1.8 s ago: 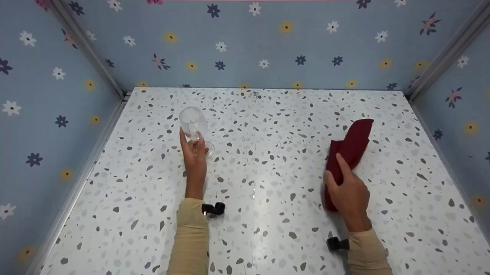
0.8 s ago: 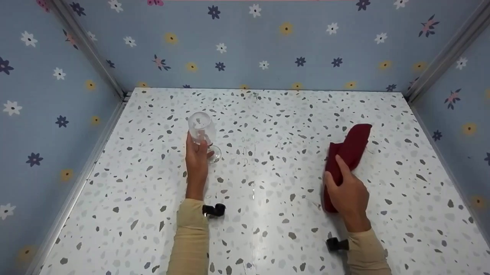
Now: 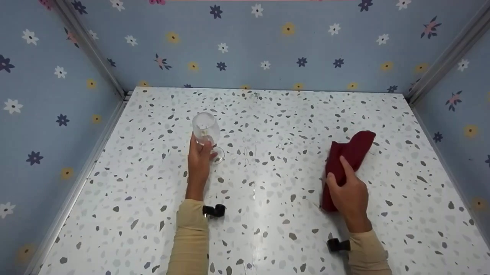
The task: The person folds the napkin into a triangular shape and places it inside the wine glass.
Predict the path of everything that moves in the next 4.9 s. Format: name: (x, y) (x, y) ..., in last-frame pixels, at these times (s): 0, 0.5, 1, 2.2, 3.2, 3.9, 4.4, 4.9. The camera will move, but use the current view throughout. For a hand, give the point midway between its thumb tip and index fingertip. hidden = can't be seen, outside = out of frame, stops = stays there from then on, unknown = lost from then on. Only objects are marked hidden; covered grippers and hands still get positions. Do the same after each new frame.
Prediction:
clear wine glass: (207, 134) (208, 134) (211, 135) (228, 139) (247, 143) (259, 145) (264, 146) (269, 146)
left hand: (197, 131) (198, 131) (201, 132) (219, 136) (236, 140) (250, 142) (255, 143) (262, 143)

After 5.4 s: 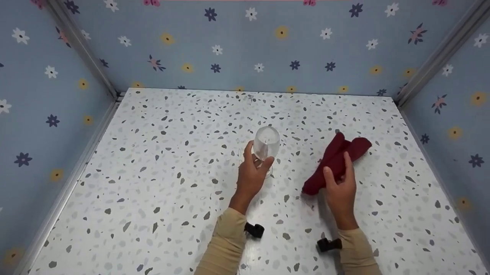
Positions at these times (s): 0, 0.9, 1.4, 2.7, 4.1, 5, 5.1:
dark red cloth napkin: (335, 161) (332, 147) (328, 137) (305, 123) (308, 114) (303, 113) (303, 112)
right hand: (331, 156) (327, 136) (327, 129) (300, 114) (274, 120) (270, 123) (270, 123)

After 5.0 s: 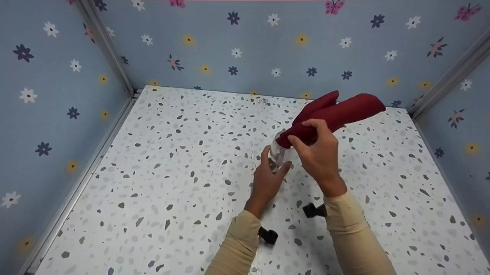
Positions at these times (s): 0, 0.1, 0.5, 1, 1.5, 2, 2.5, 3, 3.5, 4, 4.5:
dark red cloth napkin: (325, 118) (325, 118) (324, 116) (322, 115) (317, 116) (315, 117) (317, 119) (313, 120) stops
left hand: (275, 149) (275, 149) (275, 149) (275, 149) (276, 150) (276, 143) (278, 140) stops
right hand: (291, 127) (290, 127) (289, 128) (287, 129) (284, 131) (283, 132) (283, 132) (280, 134) (276, 141) (276, 140) (285, 128)

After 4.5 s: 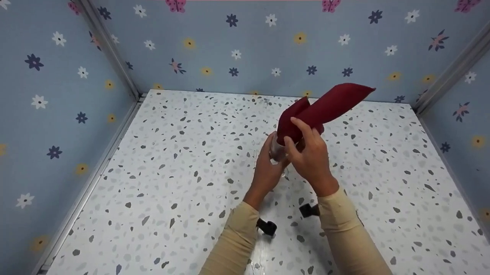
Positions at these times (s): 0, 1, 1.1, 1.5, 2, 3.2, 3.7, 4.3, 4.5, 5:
dark red cloth napkin: (311, 115) (303, 126) (303, 126) (299, 128) (295, 131) (293, 132) stops
right hand: (283, 125) (286, 128) (287, 129) (287, 130) (287, 133) (287, 138) (286, 139) (284, 140) stops

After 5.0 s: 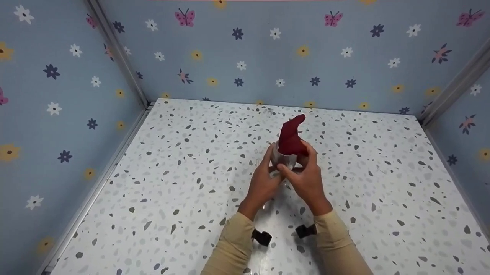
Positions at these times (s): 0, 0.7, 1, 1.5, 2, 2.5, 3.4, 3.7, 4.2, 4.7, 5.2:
left hand: (275, 152) (274, 154) (268, 154) (261, 156) (260, 152) (258, 141) (278, 129) (282, 125) (282, 124) (277, 125) (273, 129)

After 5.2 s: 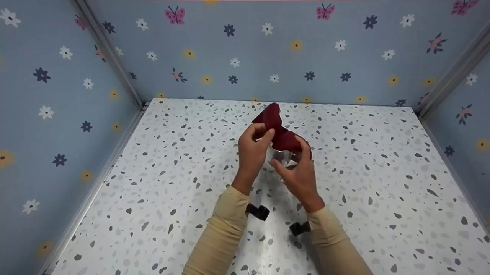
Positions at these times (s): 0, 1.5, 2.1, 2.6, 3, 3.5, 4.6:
left hand: (266, 125) (262, 110) (255, 112) (253, 120) (250, 128) (249, 134) (244, 141)

